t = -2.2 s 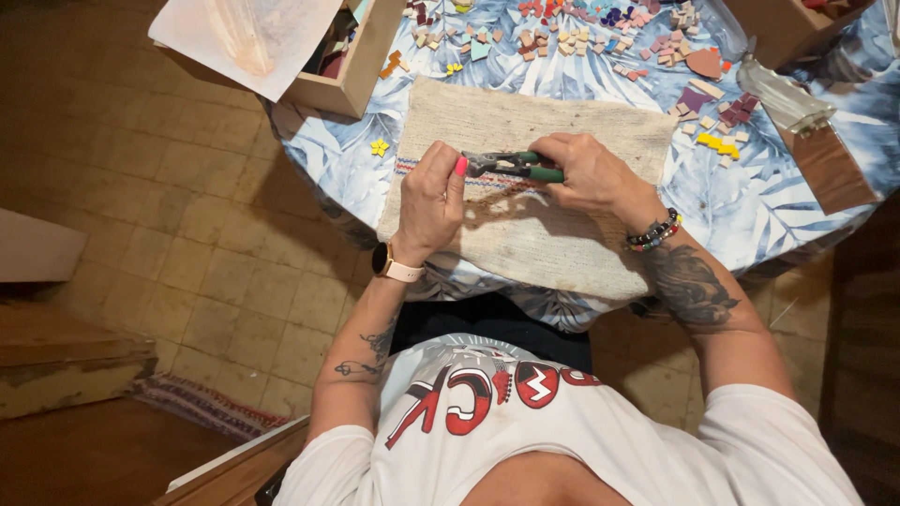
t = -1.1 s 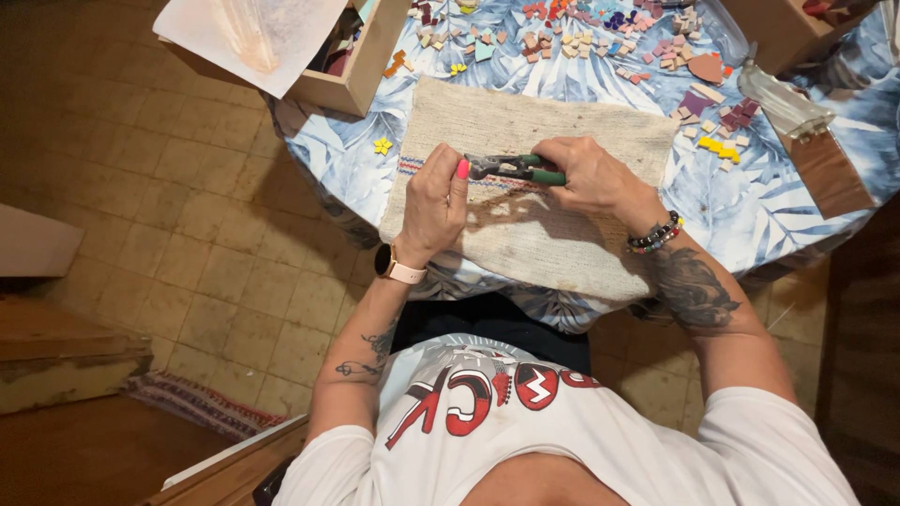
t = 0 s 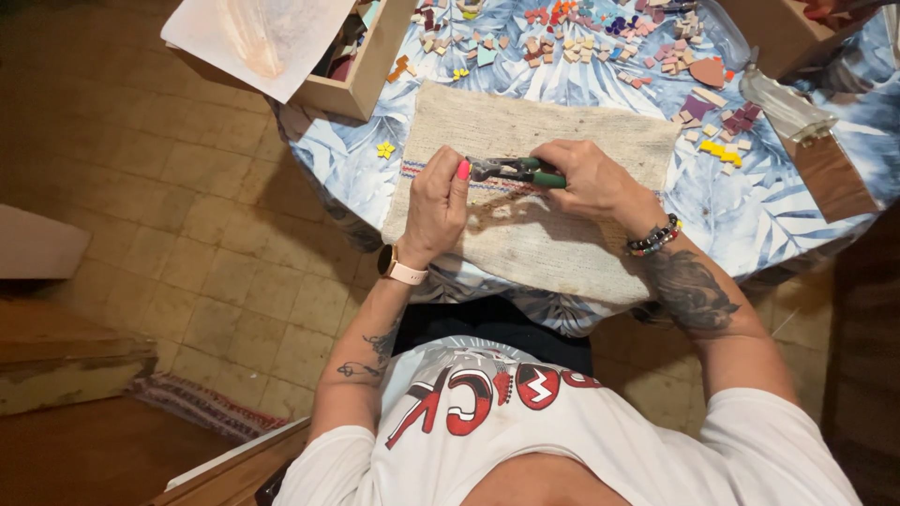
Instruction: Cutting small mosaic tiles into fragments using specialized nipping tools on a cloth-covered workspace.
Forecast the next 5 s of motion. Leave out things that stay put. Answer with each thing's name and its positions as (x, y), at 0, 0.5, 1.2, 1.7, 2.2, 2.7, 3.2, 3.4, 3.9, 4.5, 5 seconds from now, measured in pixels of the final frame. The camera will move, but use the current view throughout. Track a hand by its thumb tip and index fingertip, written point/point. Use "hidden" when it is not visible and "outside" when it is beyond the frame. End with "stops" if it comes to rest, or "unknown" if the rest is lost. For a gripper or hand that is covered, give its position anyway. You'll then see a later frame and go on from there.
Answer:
left hand: (462, 164)/(466, 180) (465, 166)/(466, 180) (463, 165)/(465, 180) (465, 167)/(467, 181) (461, 168)/(466, 183) (465, 168)/(465, 181) (466, 165)/(464, 180) (468, 154)/(464, 170) (462, 116)/(463, 134) (447, 120)/(452, 143) (448, 127)/(449, 146)

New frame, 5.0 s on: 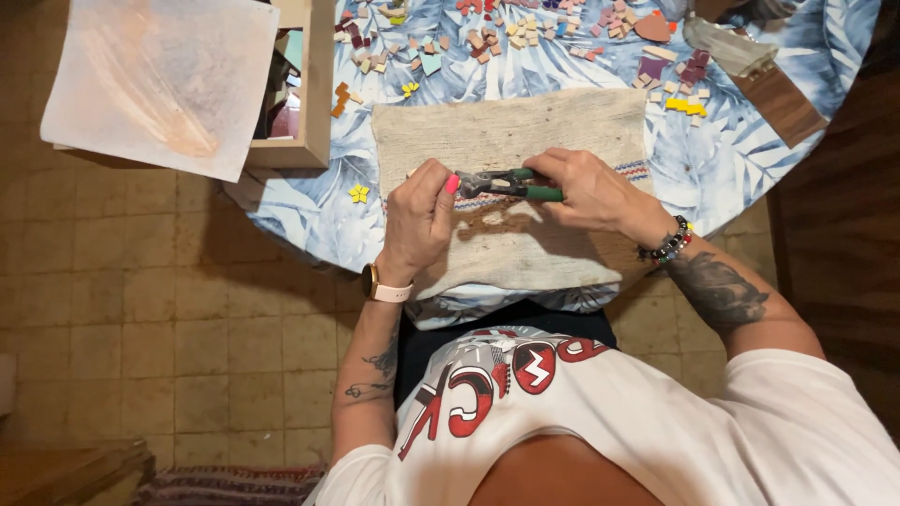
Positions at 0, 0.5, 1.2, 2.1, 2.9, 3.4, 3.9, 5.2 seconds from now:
green-handled tile nippers: (512, 184) (509, 185) (515, 189) (513, 193) (517, 193) (559, 159) (574, 177) (571, 180)
left hand: (452, 181)/(453, 195) (451, 182)/(451, 199) (451, 184)/(462, 203) (449, 187)/(461, 201) (457, 191)/(462, 206) (426, 194)/(437, 211) (419, 211)/(434, 225) (502, 233)/(518, 213)
right hand: (534, 201)/(524, 172) (530, 200)/(527, 180) (533, 204)/(541, 194) (532, 208)/(527, 184) (532, 205)/(539, 195) (564, 200)/(594, 153) (576, 197)/(603, 163) (513, 218)/(503, 198)

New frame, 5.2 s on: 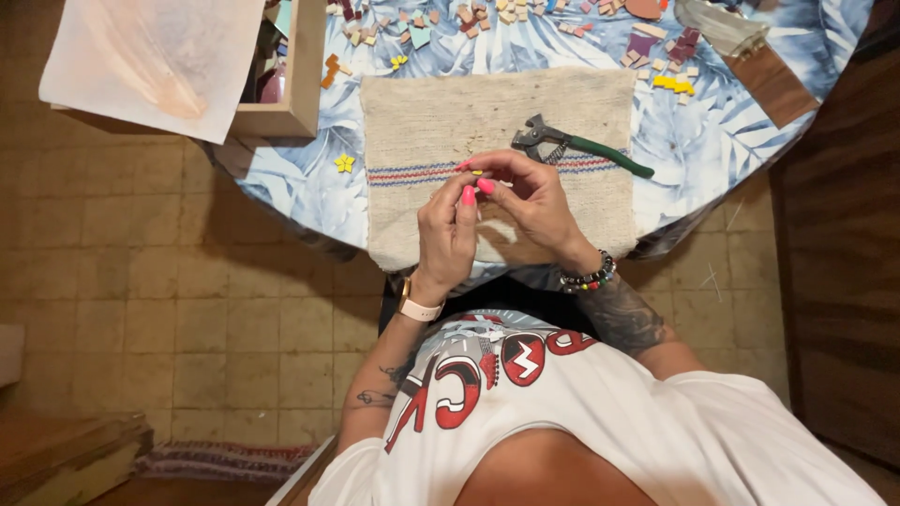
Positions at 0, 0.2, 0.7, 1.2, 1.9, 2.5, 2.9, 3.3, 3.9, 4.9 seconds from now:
small yellow tile piece: (477, 173) (478, 172) (478, 174) hidden hidden (422, 65) (418, 67) (409, 61) stops
left hand: (466, 192)/(485, 175) (468, 191)/(488, 174) (465, 193)/(488, 176) (424, 189)/(432, 170) (403, 178)/(408, 159) (404, 172)/(409, 160) (396, 168)/(404, 159) (394, 166)/(402, 157) (387, 163)/(400, 159) (409, 177)/(415, 170)
right hand: (480, 180)/(472, 161) (480, 183)/(471, 161) (479, 184)/(472, 164) (474, 110)/(471, 99) (423, 66)/(419, 57) (424, 64)/(425, 50) (417, 65)/(420, 55) (404, 53)/(408, 49) (400, 55)/(403, 47) (562, 144)/(565, 133)

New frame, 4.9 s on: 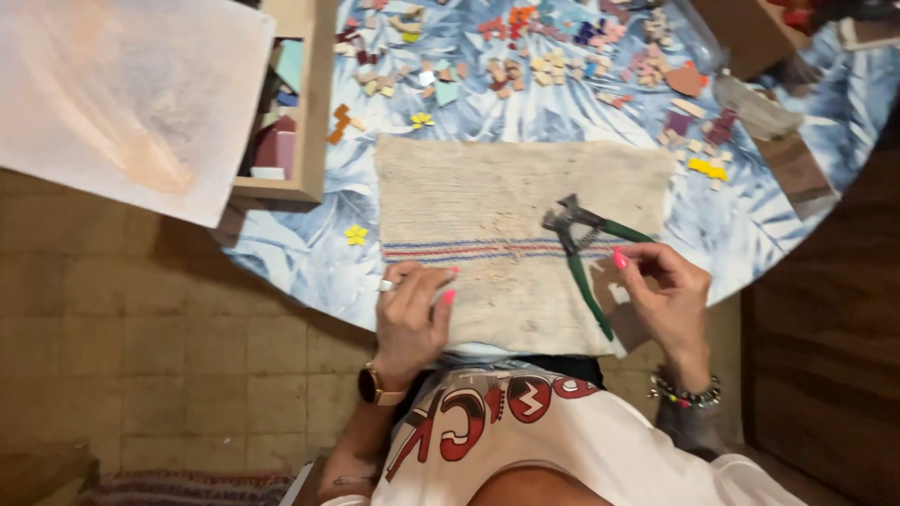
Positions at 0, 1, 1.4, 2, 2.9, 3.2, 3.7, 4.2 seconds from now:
green-handled tile nippers: (586, 239) (586, 239) (586, 239) (586, 239) (600, 241) (719, 218) (888, 312) (692, 168)
left hand: (450, 290)/(454, 275) (446, 293)/(446, 281) (484, 334)/(487, 314) (429, 418)/(505, 312) (499, 437)/(520, 403) (571, 418)/(586, 396) (585, 323)/(604, 300) (409, 182)/(411, 172)
right hand: (614, 257)/(618, 246) (567, 179)/(570, 160) (591, 335)/(587, 334) (518, 417)/(506, 335) (597, 279)/(612, 286) (740, 277)/(732, 306) (874, 351)/(847, 369) (674, 207)/(684, 184)

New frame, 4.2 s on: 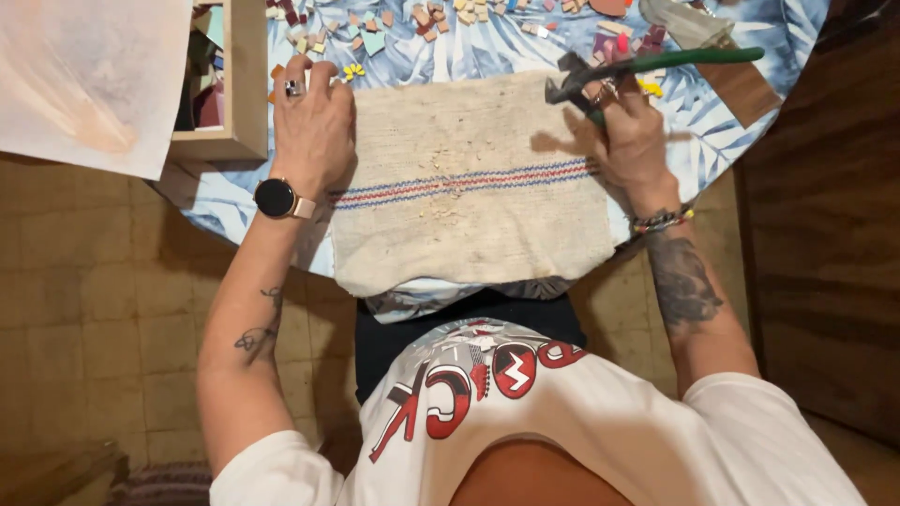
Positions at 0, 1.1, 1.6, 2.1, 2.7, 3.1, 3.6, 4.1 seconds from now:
green-handled tile nippers: (613, 82) (608, 132) (631, 106) (725, 224) (655, 297) (690, 280) (685, 281) (670, 294)
left hand: (336, 123)/(338, 114) (331, 149)/(329, 166) (332, 115)/(330, 106) (367, 270)/(333, 264) (364, 301)/(357, 299) (348, 289)/(357, 286) (348, 280)/(360, 286) (344, 286)/(355, 299)
right hand: (593, 118)/(596, 90) (585, 108)/(586, 112) (603, 77)/(591, 89) (625, 255)/(622, 252) (582, 281)/(579, 283) (609, 268)/(596, 272) (604, 255)/(600, 263) (605, 256)/(608, 265)

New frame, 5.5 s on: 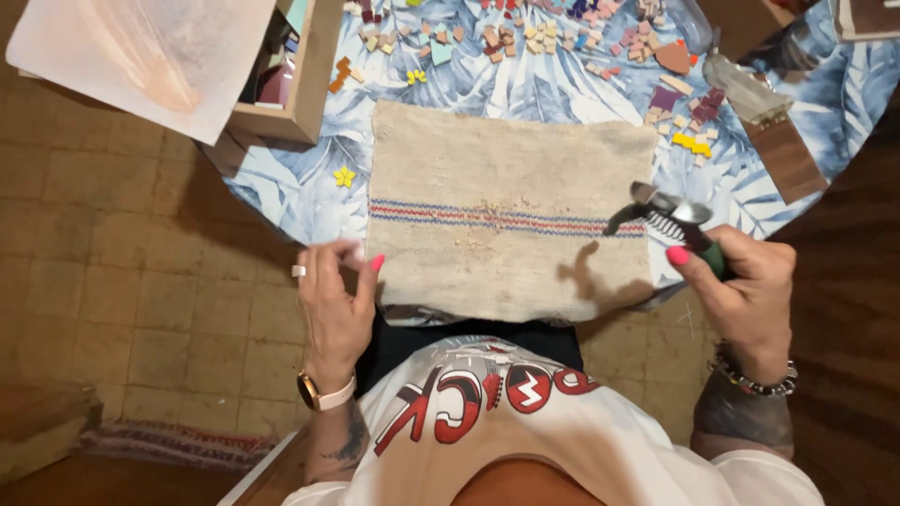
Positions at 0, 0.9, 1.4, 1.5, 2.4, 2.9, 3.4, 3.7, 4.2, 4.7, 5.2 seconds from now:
green-handled tile nippers: (672, 228) (602, 169) (593, 163) (597, 164) (585, 175) (583, 184) (620, 110) (590, 115) (594, 81) (586, 134) (532, 200)
beige striped cloth: (508, 219) (508, 219) (508, 219) (508, 219) (508, 219) (508, 219) (511, 218) (510, 216) (510, 201) (512, 215) (512, 215)
small orange-brown tile piece: (343, 66) (343, 66) (343, 66) (343, 66) hidden hidden hidden hidden hidden (495, 170) (513, 202)
left hand: (375, 259)/(356, 251) (391, 204)/(402, 174) (363, 169)/(366, 152) (352, 128)/(346, 106) (351, 86)/(337, 95) (410, 171)/(422, 158) (403, 161)/(407, 155) (404, 124)/(402, 109) (387, 108)/(393, 91) (498, 185)/(517, 159) (505, 225)/(531, 192)
right hand: (673, 249)/(710, 277) (609, 187)/(611, 199) (598, 190)/(594, 179) (601, 189)/(597, 172) (593, 211)/(579, 185) (561, 217)/(562, 209) (612, 155)/(624, 131) (610, 152)/(615, 130) (621, 116)/(621, 106) (567, 178)/(575, 162) (521, 226)/(531, 205)

